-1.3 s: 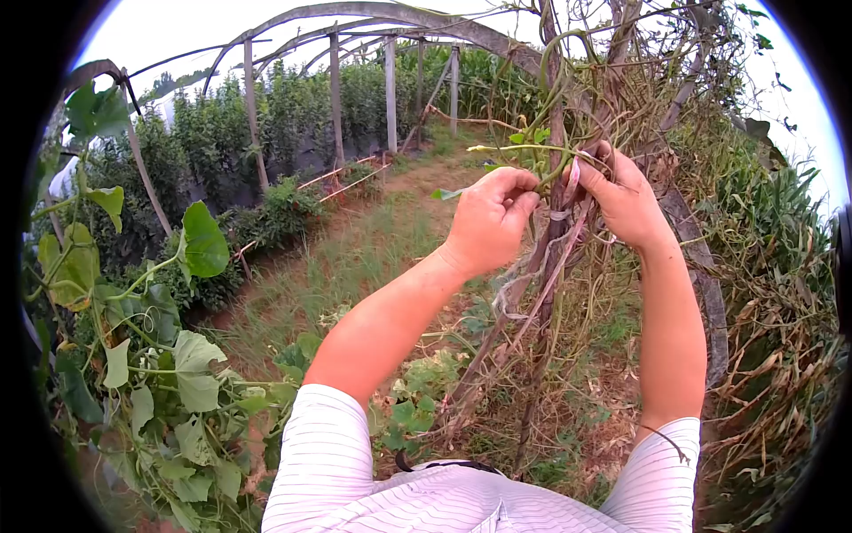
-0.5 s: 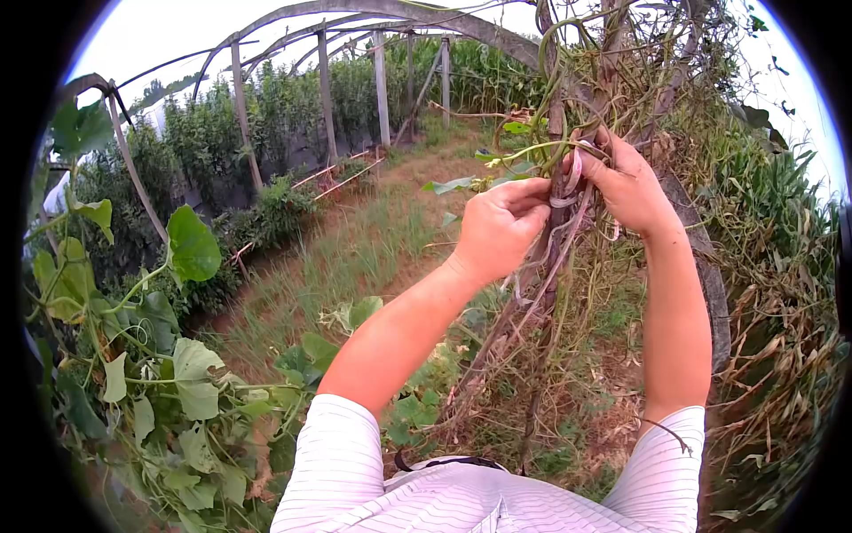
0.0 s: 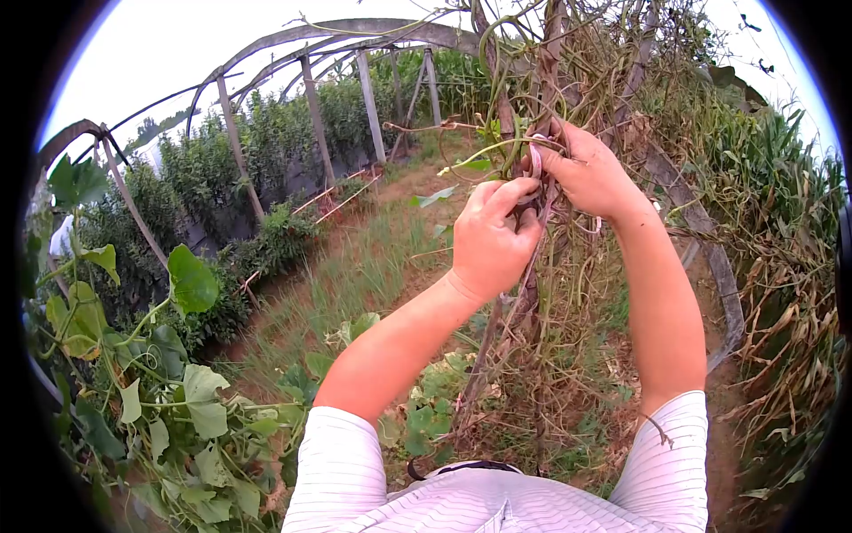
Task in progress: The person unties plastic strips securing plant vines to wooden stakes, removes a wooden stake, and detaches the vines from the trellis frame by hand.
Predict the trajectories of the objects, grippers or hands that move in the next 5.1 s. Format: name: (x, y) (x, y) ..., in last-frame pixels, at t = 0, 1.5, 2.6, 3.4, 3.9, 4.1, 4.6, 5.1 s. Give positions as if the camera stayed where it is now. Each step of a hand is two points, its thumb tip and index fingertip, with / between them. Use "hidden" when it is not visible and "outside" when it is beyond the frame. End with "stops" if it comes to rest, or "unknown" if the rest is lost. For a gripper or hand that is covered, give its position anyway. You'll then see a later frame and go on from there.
grey-white plastic strip: (516, 224) (478, 261) (487, 251) (355, 352) hidden hidden hidden (574, 433)
pink plastic strip: (535, 253) (535, 253) (535, 253) (535, 253) (470, 267) (465, 283) (592, 309) (592, 309)
left hand: (530, 211)/(528, 187) (433, 356)/(458, 335) (409, 325)/(399, 315) (443, 312)/(435, 293) (450, 370)/(447, 371) (450, 388)/(451, 387) (519, 420)/(524, 423) (540, 421)/(551, 412)
right hand: (538, 149)/(536, 138) (551, 143)/(554, 130) (557, 146)/(557, 131) (592, 252)/(586, 239) (595, 317)/(589, 314) (597, 308)/(593, 303) (519, 442)/(513, 410) (585, 428)/(579, 435)

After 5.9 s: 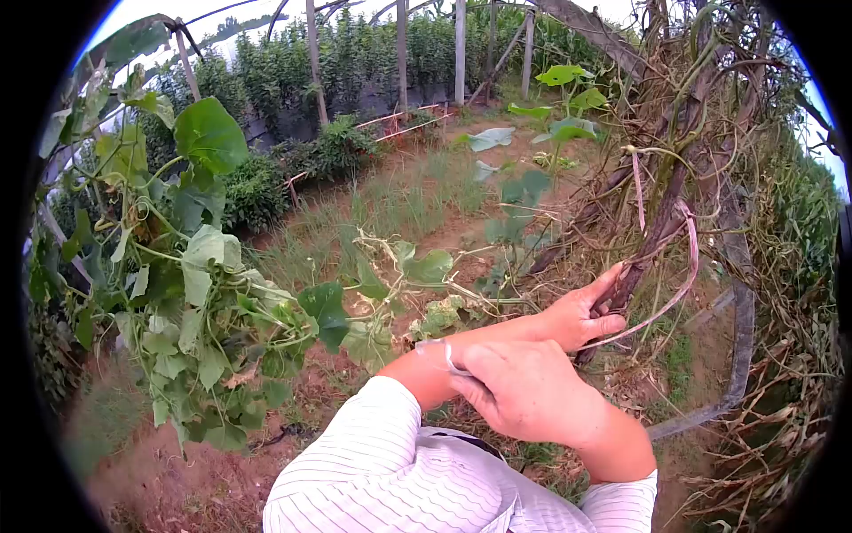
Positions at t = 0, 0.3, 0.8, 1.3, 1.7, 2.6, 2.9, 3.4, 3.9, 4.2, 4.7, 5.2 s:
grey-white plastic strip: (453, 362) (577, 198) (579, 192) (588, 178) (605, 195) (617, 184) (627, 186) stops
wooden stake: (646, 253) (632, 265) (651, 174) stops
left hand: (622, 325)/(616, 262) (604, 313)/(616, 258) (544, 198)/(557, 206) (603, 152)/(607, 156) (618, 159)/(620, 161) (607, 182)/(612, 172) (603, 170)/(612, 163) (617, 160)/(618, 167) (615, 159)/(622, 157) (635, 162)/(642, 161) (618, 156)/(621, 161) (612, 157)/(613, 163)
right hand: (461, 385)/(471, 368) (573, 202)/(587, 206) (568, 196)/(585, 198) (578, 184)/(596, 182) (618, 183)/(620, 176) (611, 158)/(632, 167) (620, 166)/(640, 178) stops

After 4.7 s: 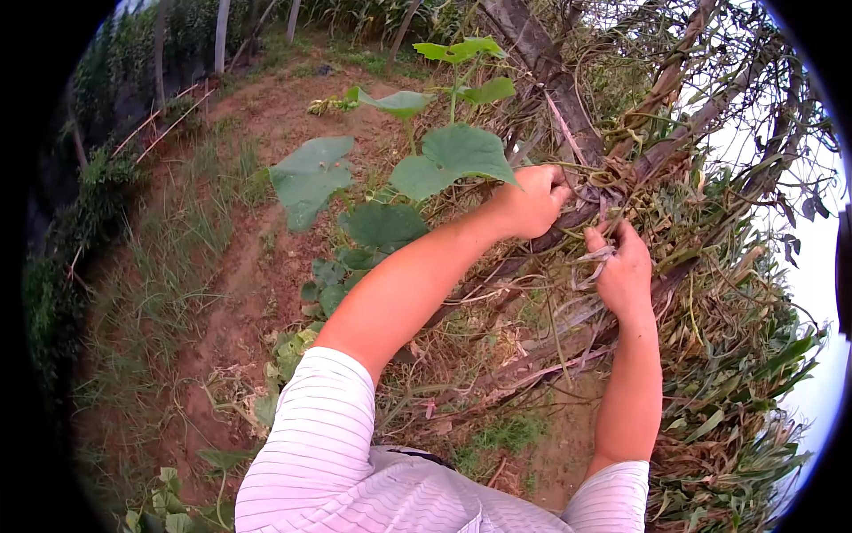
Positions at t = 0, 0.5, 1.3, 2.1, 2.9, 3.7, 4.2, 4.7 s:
grey-white plastic strip: (594, 260) (595, 258) (597, 261) (603, 255) (616, 232) (613, 243) (608, 246) (606, 225)
grey plastic strip: (596, 196) (596, 196) (587, 197) (574, 210) (605, 193) (597, 193) hidden hidden
left hand: (567, 189)/(560, 187) (560, 193)/(552, 193) (560, 204)/(550, 198) (551, 206)/(557, 199) (582, 163)/(577, 165) (577, 182)/(573, 182) (590, 183)/(574, 180) (587, 196)/(586, 191)
right hand: (590, 232)/(603, 239) (589, 232)/(603, 236) (591, 234)/(603, 237) (591, 234)/(605, 237) (616, 216)/(623, 202) (621, 216)/(622, 216) (617, 221)/(616, 215) (610, 215)/(610, 210)

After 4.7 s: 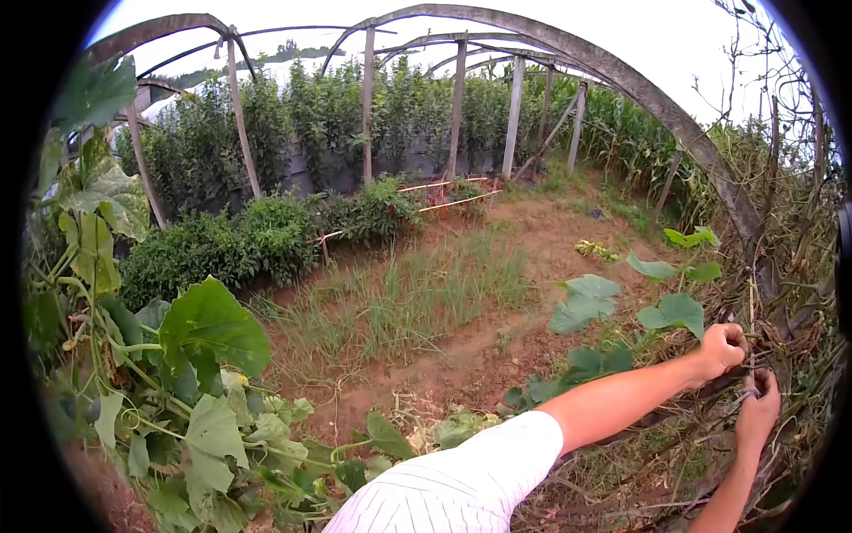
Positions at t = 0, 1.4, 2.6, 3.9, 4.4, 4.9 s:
grey-white plastic strip: (750, 388) (750, 406) (746, 383) (747, 390) (739, 386) (749, 396)
left hand: (741, 358)/(741, 354) (704, 342)/(715, 339) (722, 347)/(730, 340) (735, 347)/(735, 336) (738, 367)/(739, 350) (733, 347)/(733, 337)

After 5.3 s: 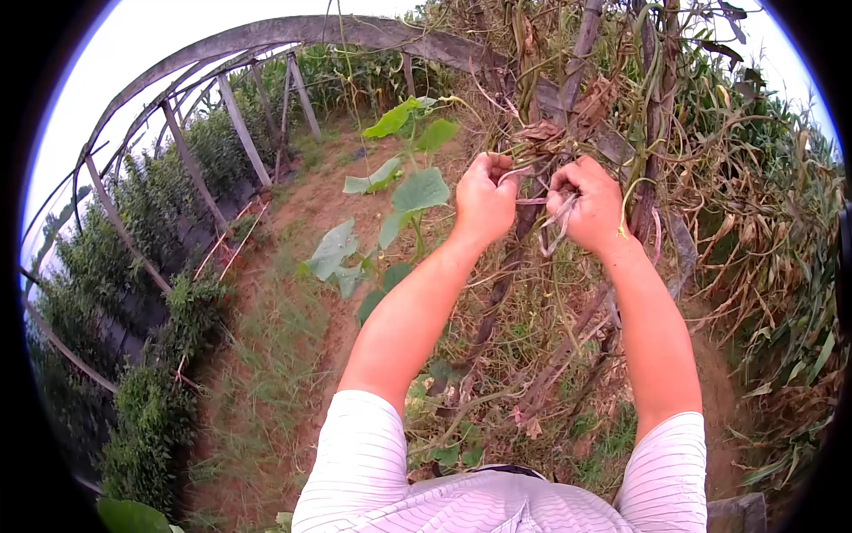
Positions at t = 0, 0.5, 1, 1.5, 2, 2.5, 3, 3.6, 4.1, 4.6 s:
grey-white plastic strip: (558, 224) (621, 228) (584, 229) (590, 223) (586, 213) (585, 200) (594, 203) (576, 200) (578, 193) (594, 189)
grey plastic strip: (522, 173) (550, 180) (538, 178) (540, 229) (618, 290) (614, 283) (617, 280) (614, 289) (611, 276) (627, 277)
left hand: (515, 176)/(508, 167) (518, 176)/(516, 164) (516, 176)/(513, 163) (521, 173)/(516, 161) (588, 226)/(584, 216) (523, 168)/(524, 159) (523, 160)/(527, 164) (531, 144)/(519, 144) (521, 138)/(510, 141) (530, 182)/(515, 177)
right hand: (550, 195)/(562, 187) (576, 195)/(581, 199) (556, 197)/(555, 191) (571, 197)/(572, 195) (558, 188)/(561, 196) (575, 165)/(570, 187) (572, 171)/(572, 172) (573, 172)/(571, 152) (559, 172)/(559, 162) (575, 159)/(566, 171)

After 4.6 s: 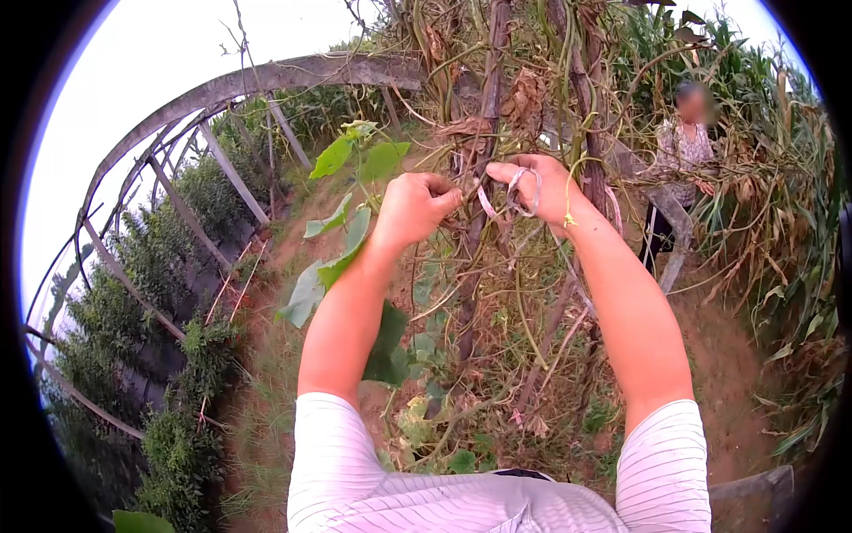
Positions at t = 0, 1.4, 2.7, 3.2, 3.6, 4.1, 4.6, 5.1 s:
grey-white plastic strip: (522, 189) (530, 197) (521, 196) (522, 197) (528, 190) (540, 178) (526, 175) (526, 176)
grey plastic strip: (575, 277) (569, 282) (567, 278) (556, 277) (548, 268) (556, 267) (543, 254) (541, 259)
left hand: (458, 197)/(447, 193) (461, 161)/(458, 158) (462, 177)/(463, 169) (462, 179)/(462, 168) (428, 166)/(426, 163) (447, 165)/(456, 176) (462, 150)/(459, 150) (474, 150)/(464, 145)
right hand: (489, 165)/(493, 176) (500, 196)/(504, 195) (480, 178)/(500, 179) (486, 185)/(504, 185) (493, 180)/(493, 170) (507, 157)/(505, 154) (499, 161)/(491, 156) (500, 151)/(495, 150)

